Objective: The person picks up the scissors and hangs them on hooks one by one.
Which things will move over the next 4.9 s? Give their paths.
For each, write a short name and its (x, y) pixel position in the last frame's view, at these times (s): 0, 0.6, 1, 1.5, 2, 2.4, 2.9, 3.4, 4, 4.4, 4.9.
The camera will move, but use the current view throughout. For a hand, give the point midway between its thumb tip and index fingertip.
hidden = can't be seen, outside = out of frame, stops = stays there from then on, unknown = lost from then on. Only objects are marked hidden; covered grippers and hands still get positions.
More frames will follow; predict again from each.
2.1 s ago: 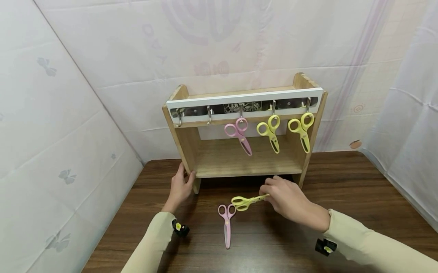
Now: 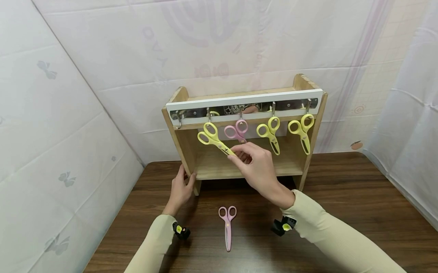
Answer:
right hand: (224, 155) (223, 158) (219, 157) (217, 155) (217, 155) (217, 155) (216, 162) (221, 179) (215, 206) (213, 223) (218, 238)

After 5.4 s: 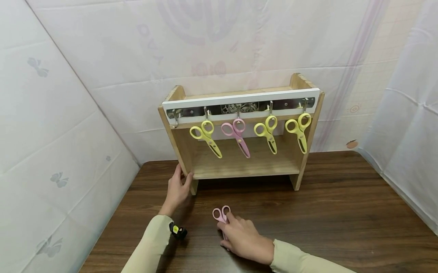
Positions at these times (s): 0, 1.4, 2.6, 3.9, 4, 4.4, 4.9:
pink scissors: (223, 223) (219, 224) (199, 178) (181, 143) stops
right hand: (215, 240) (230, 227) (210, 184) (187, 160) stops

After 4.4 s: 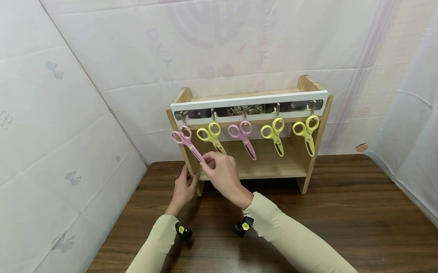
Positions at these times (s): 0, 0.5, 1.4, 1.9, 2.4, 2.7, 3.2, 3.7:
right hand: (195, 161) (194, 158) (193, 159) (193, 160) (201, 174) (208, 188) (226, 195) (255, 197)

